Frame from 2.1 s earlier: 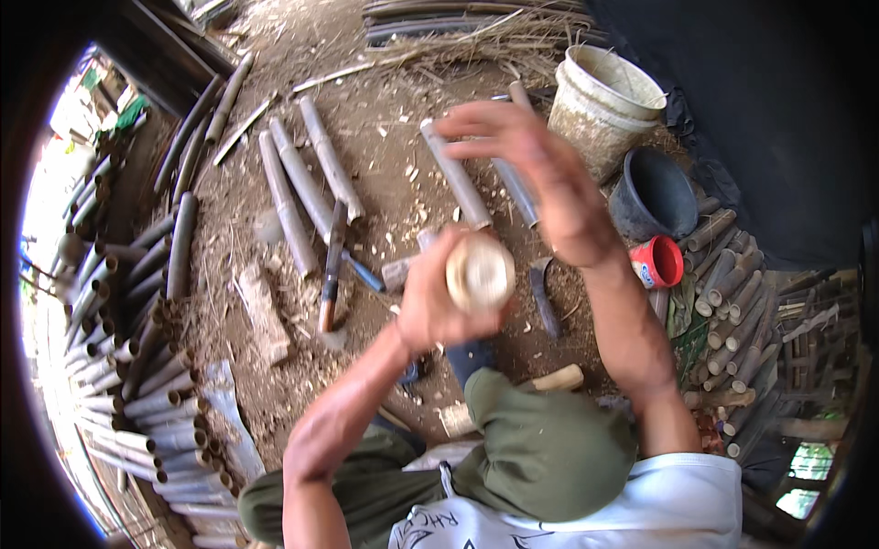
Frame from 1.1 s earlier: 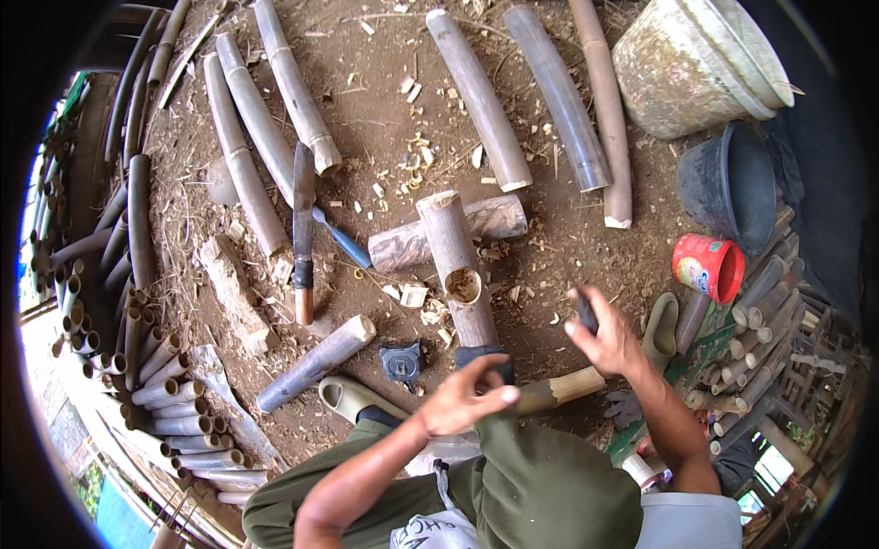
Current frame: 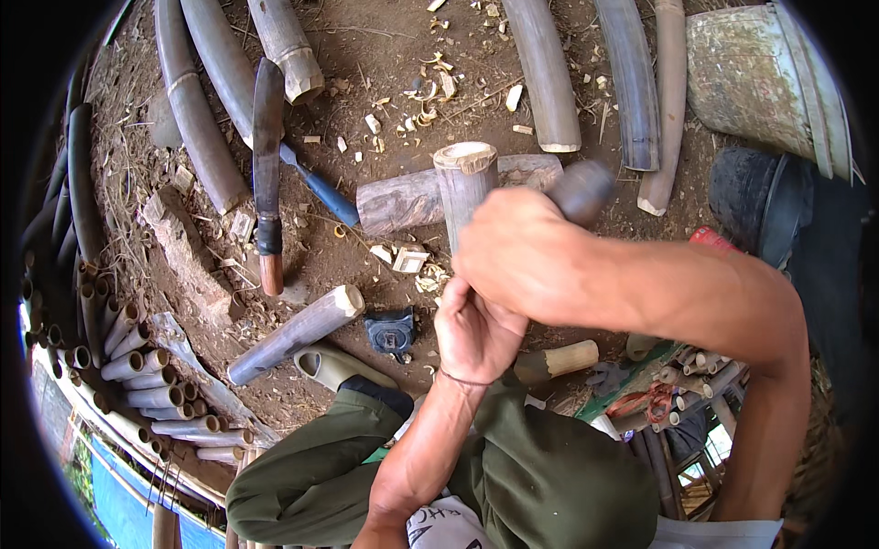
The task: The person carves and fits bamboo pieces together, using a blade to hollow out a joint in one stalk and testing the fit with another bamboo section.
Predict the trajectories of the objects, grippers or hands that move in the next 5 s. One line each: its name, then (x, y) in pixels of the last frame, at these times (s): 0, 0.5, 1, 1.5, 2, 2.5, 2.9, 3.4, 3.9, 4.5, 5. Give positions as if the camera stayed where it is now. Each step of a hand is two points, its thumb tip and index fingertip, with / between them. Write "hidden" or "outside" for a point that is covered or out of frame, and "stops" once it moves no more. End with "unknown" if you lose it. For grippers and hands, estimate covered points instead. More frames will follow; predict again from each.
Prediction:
curved carving knife: (543, 220) (528, 314) (471, 320) (526, 283) (526, 263) (414, 313) (441, 281) (427, 327) (437, 332) (508, 340) (616, 247)
left hand: (461, 263)/(492, 242) (520, 297)/(541, 282) (476, 304)/(483, 317) (524, 272)/(542, 282) (497, 296)/(527, 298) (414, 362)/(397, 339) (423, 291)/(420, 278) (385, 362)/(398, 335) (396, 380)/(406, 346) (496, 383)/(485, 349) (460, 293)/(429, 235)
right hand: (503, 280)/(510, 272) (557, 336)/(551, 305) (480, 352)/(487, 314) (539, 305)/(540, 276) (514, 299)/(528, 282) (424, 297)/(417, 322) (503, 262)/(472, 263) (470, 315)/(442, 313) (470, 324)/(446, 322) (512, 348)/(505, 345) (610, 293)/(608, 268)

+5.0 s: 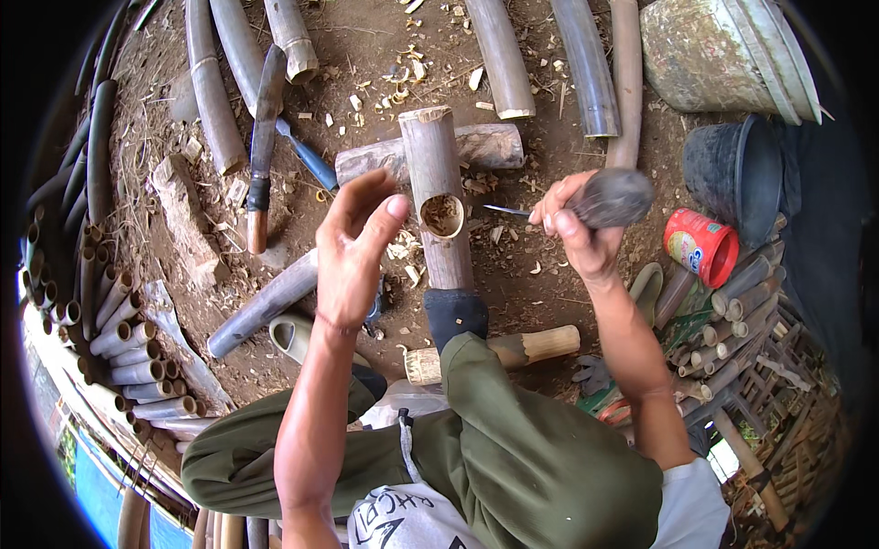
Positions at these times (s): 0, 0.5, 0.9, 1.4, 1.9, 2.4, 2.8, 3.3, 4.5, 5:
curved carving knife: (577, 206) (514, 208) (536, 187) (474, 311) (484, 275) (449, 300) (423, 273) (400, 165) (413, 280) (552, 183)
left hand: (402, 199)/(387, 172) (465, 247)/(433, 221) (465, 243)/(443, 218) (457, 251)/(445, 220) (477, 233)/(441, 220) (453, 253)/(441, 220) (449, 240)/(440, 220) (458, 235)/(437, 222) (435, 234)/(416, 228) (581, 337)/(561, 301)
right hand: (556, 216)/(554, 197) (499, 201)/(505, 193) (548, 161)/(545, 172) (465, 352)/(457, 327) (486, 312)/(482, 304) (475, 341)/(463, 328) (466, 322)/(462, 313) (491, 184)/(498, 173) (453, 316)/(446, 304) (568, 237)/(534, 206)

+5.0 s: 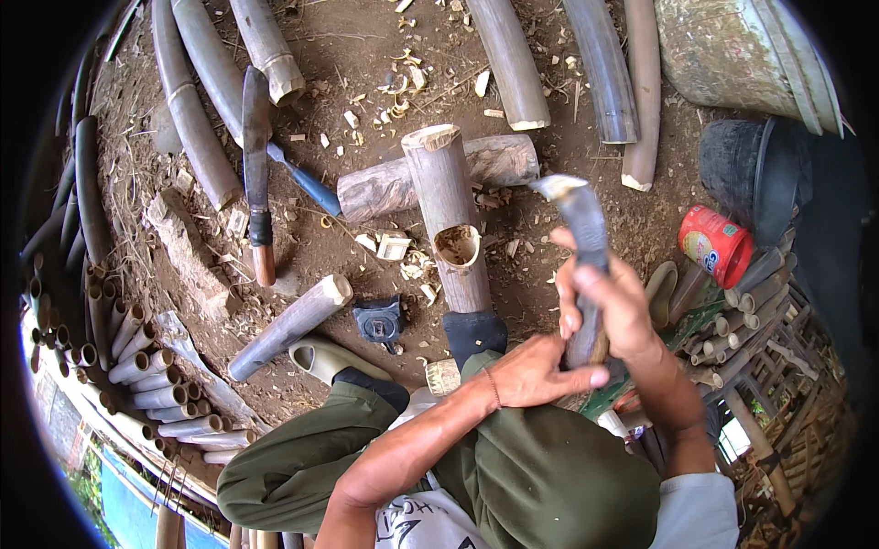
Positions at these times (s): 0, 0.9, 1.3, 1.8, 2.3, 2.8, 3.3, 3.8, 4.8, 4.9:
short bamboo section with trimmed end: (290, 325) (290, 325) (290, 325) (290, 325) (290, 325) (290, 325) (283, 329) (279, 432) outside outside
curved carving knife: (588, 268) (474, 287) (465, 288) (487, 175) (449, 320) (440, 315) (608, 239) (597, 283) stops
green bamboo mallet: (445, 376) (445, 376) (445, 376) (445, 376) (445, 376) (445, 376) (445, 376) (513, 383) outside hidden
left hand: (600, 371)/(580, 323) (476, 283)/(481, 326) (465, 272)/(462, 304) (440, 242)/(493, 243) (411, 376)/(409, 331) (424, 364)/(420, 339) (324, 320)/(306, 280) (290, 415)/(240, 276) (572, 499)/(657, 454) (577, 494)/(658, 471)
right hand: (592, 276)/(554, 234) (484, 324)/(483, 308) (468, 320)/(474, 296) (484, 240)/(493, 231) (465, 304)/(445, 303) (447, 307)/(439, 308) (585, 218)/(606, 218) (528, 333)/(526, 319) (646, 468)/(667, 413) (658, 501)/(686, 441)

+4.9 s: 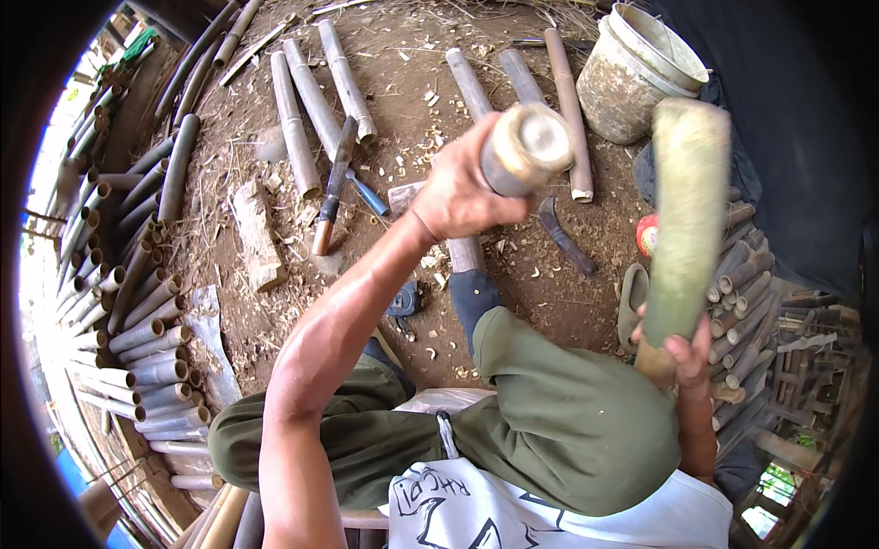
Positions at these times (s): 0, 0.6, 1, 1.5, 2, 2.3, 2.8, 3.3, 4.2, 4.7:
short bamboo section with trimmed end: (515, 161) (548, 163) (560, 172) (571, 175) (580, 181) (576, 176) (544, 181) (542, 160) (510, 161) (524, 152)
green bamboo mallet: (683, 240) (764, 303) (731, 220) (712, 225) (702, 223) (693, 208) (594, 171) (625, 158) hidden hidden
left hand: (531, 205)/(528, 121) (577, 214)/(578, 136) (566, 217)/(577, 149) (564, 221)/(578, 159) (562, 222)/(583, 160) (558, 221)/(577, 162) (545, 224)/(559, 164) (561, 211)/(566, 150) (565, 153)/(536, 123) (563, 147)/(537, 122)
right hand: (672, 341)/(664, 287) (706, 379)/(714, 249) (712, 367)/(703, 244) (699, 364)/(684, 234) (663, 351)/(648, 262) (643, 346)/(624, 268) (633, 339)/(628, 260) (668, 269)/(648, 225) (587, 210)/(593, 189) (589, 215)/(596, 194)

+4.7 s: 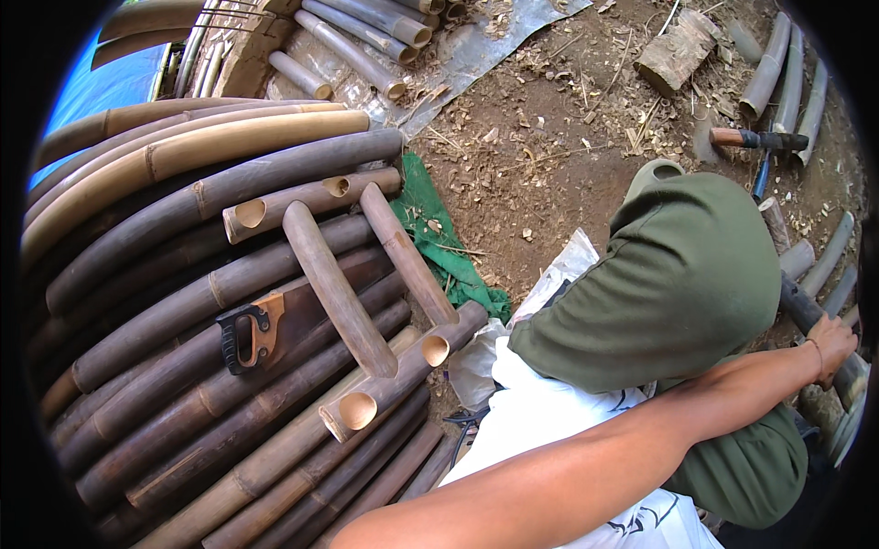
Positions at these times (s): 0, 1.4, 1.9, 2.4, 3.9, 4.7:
short bamboo section with trimmed end: (820, 334) (760, 201) (740, 206) stops
machete with wooden handle: (760, 139) (760, 139) (760, 139) (759, 141) (807, 335) (767, 511)
bamboo section with carved hole: (794, 262) (794, 262) (794, 262) (794, 262) (785, 278) (784, 276)
left hand: (827, 373)/(841, 349) (719, 120)/(713, 125) (699, 130)/(685, 135) (713, 128)/(704, 89) (791, 264)/(773, 234) (774, 207)/(759, 190)
right hand: (773, 394)/(782, 392) (730, 319)/(742, 324) (677, 392)/(687, 395) (787, 342)/(799, 338) (817, 344)/(810, 348) (765, 518)/(760, 519)

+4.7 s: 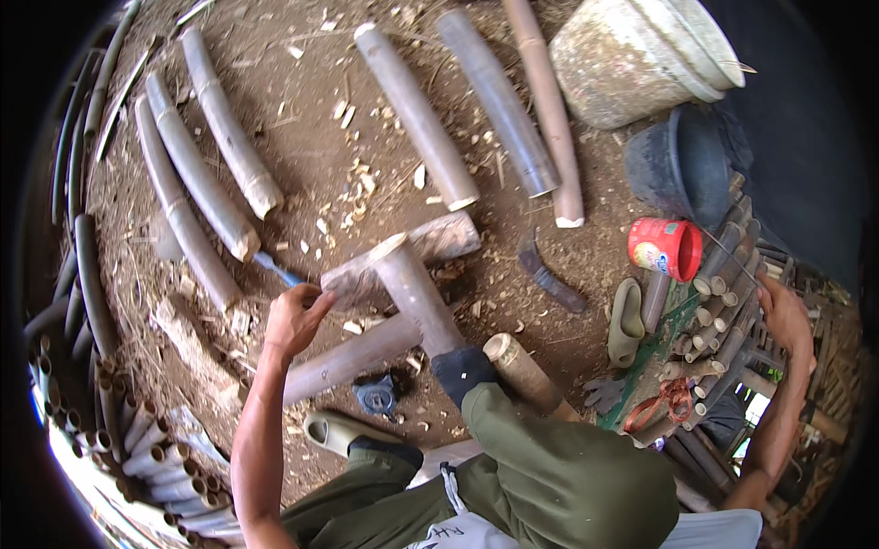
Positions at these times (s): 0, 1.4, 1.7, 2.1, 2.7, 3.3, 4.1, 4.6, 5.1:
machete with wooden handle: (753, 279) (466, 247) (462, 250) (462, 250) (462, 250) (462, 250) (455, 249) (588, 209) (561, 213)
long bamboo pole: (179, 209) (179, 209) (179, 209) (176, 200) (257, 323) (318, 330) (248, 324) (307, 520) (310, 457)
left hand: (332, 290)/(319, 293) (288, 204)/(234, 201) (263, 232)/(219, 230) (237, 259)/(212, 273) (285, 362)/(262, 330) (374, 406)/(304, 328) (374, 367)/(298, 332) outside outside/(214, 531)
right hand: (759, 289)/(758, 281) (492, 295)/(511, 253) (504, 291)/(513, 250) (463, 308)/(459, 264) (370, 371)/(346, 313) (498, 243)/(513, 212) (477, 276)/(490, 251) (570, 260)/(566, 226) (575, 260)/(562, 238)

